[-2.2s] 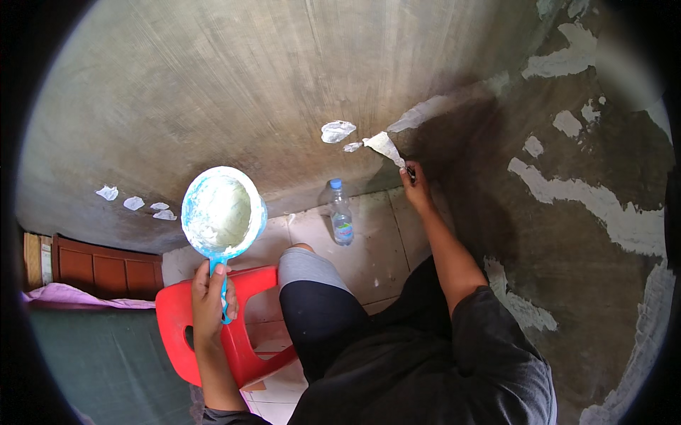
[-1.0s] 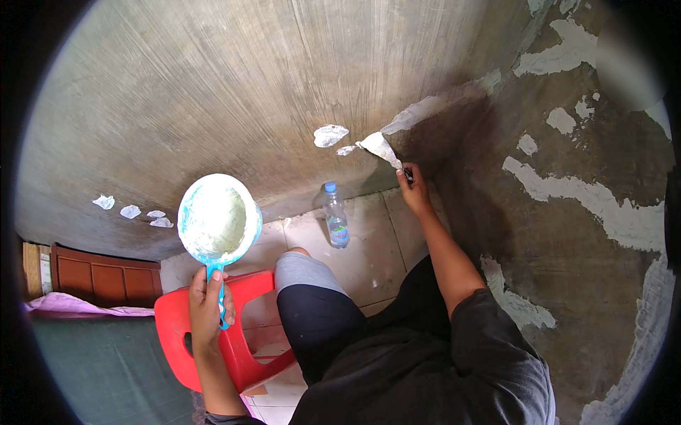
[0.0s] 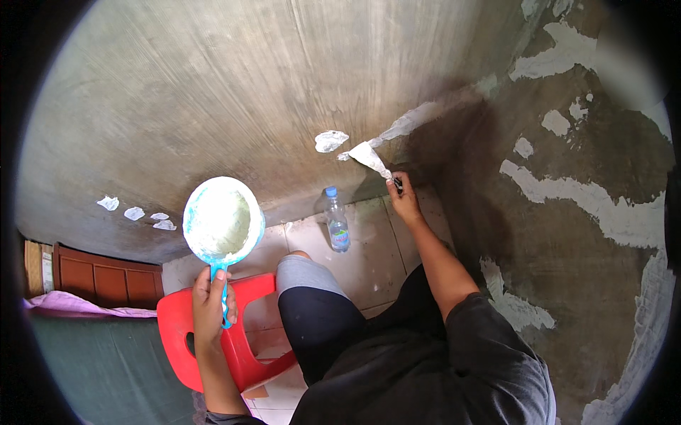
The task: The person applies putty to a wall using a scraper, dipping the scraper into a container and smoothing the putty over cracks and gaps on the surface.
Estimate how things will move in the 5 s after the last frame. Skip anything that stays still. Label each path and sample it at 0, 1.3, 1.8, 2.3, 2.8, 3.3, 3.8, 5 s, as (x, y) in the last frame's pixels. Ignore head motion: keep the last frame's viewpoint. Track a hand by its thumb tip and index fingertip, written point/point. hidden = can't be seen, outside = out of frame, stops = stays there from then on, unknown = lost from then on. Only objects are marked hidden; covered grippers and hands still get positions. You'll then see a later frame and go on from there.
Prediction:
putty scraper: (376, 165) (404, 170) (393, 154) (384, 158) (395, 154) (407, 162) (363, 173) (375, 156)
right hand: (389, 182)/(394, 177) (412, 193)/(412, 185) (399, 170)/(403, 163) (394, 178)/(398, 170) (399, 173)/(403, 166) (407, 182)/(408, 177) (358, 197)/(359, 197) (360, 174)/(359, 175)

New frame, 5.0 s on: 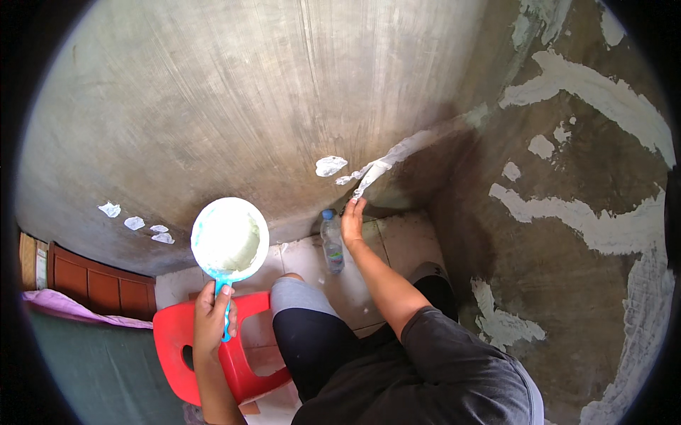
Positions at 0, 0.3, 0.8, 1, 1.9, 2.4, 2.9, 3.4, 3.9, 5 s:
putty scraper: (367, 182) (362, 191) (337, 201) (369, 194) (349, 197) (365, 197) (374, 192) (339, 198) (355, 209) (357, 202)
right hand: (352, 199)/(352, 199) (348, 213)/(347, 212) (333, 224)/(331, 224) (357, 216)/(351, 216) (366, 212)/(368, 206) (380, 210)/(383, 204) (387, 207)/(391, 202) (357, 210)/(361, 204) (374, 218)/(377, 211) (373, 212)/(377, 207)

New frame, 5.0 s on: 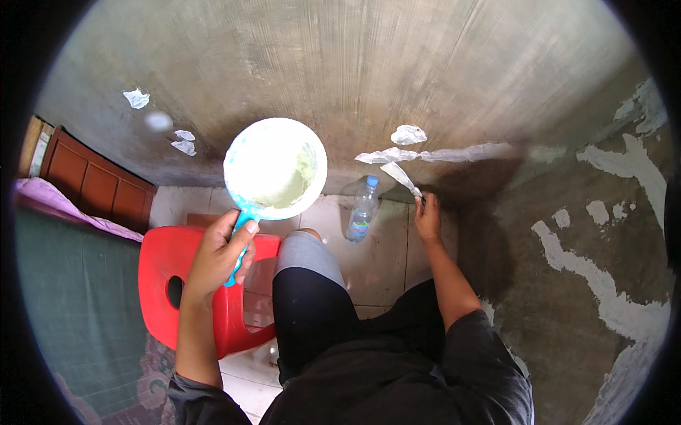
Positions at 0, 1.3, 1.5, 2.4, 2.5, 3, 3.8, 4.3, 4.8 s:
putty scraper: (404, 180) (377, 171) (410, 177) (407, 176) (404, 167) (420, 172) (427, 170) (432, 191) (431, 192)
right hand: (416, 197)/(422, 193) (399, 187)/(407, 183) (425, 194)/(430, 191) (430, 194)/(436, 189) (424, 186)/(431, 181) (431, 191)/(436, 188) (437, 191)/(441, 189) (440, 216)/(442, 212) (434, 215)/(440, 206)

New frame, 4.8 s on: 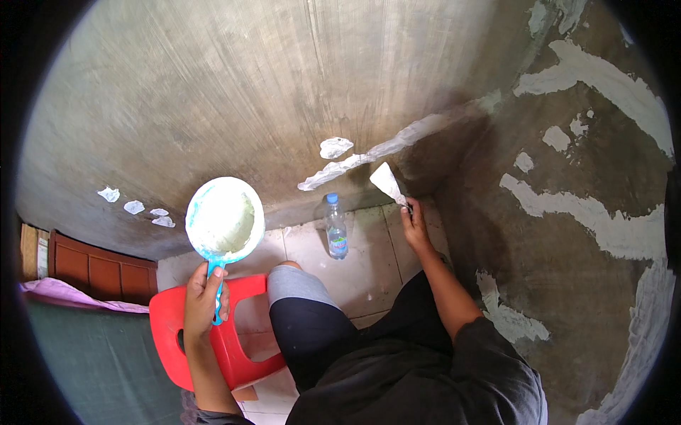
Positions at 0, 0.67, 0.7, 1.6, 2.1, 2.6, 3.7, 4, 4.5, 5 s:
putty scraper: (392, 188) (383, 163) (383, 165) (369, 183) (391, 179) (408, 173) (380, 198) (332, 198) (355, 181) (362, 185)
right hand: (402, 208)/(405, 198) (391, 182)/(396, 176) (391, 184)/(396, 178) (388, 199)/(392, 191) (403, 198)/(409, 190) (418, 192)/(423, 185) (396, 213)/(400, 205) (361, 212)/(358, 200) (385, 194)/(380, 183) (396, 193)/(390, 183)

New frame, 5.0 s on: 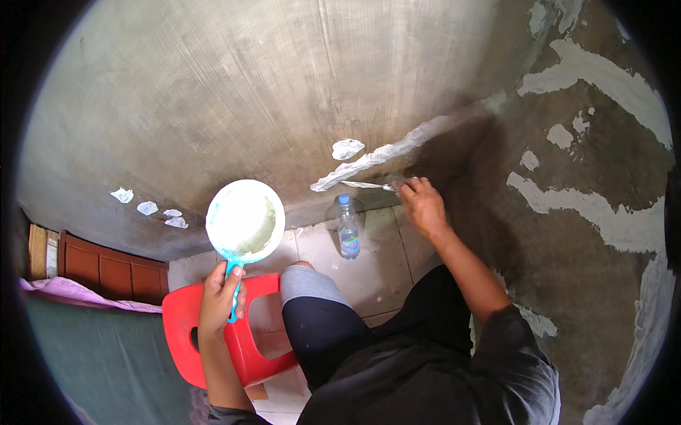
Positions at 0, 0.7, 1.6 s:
putty scraper: (372, 186) (440, 156) (377, 200)
right hand: (405, 193)/(400, 183) (465, 171)/(466, 160) (411, 210)/(407, 200)

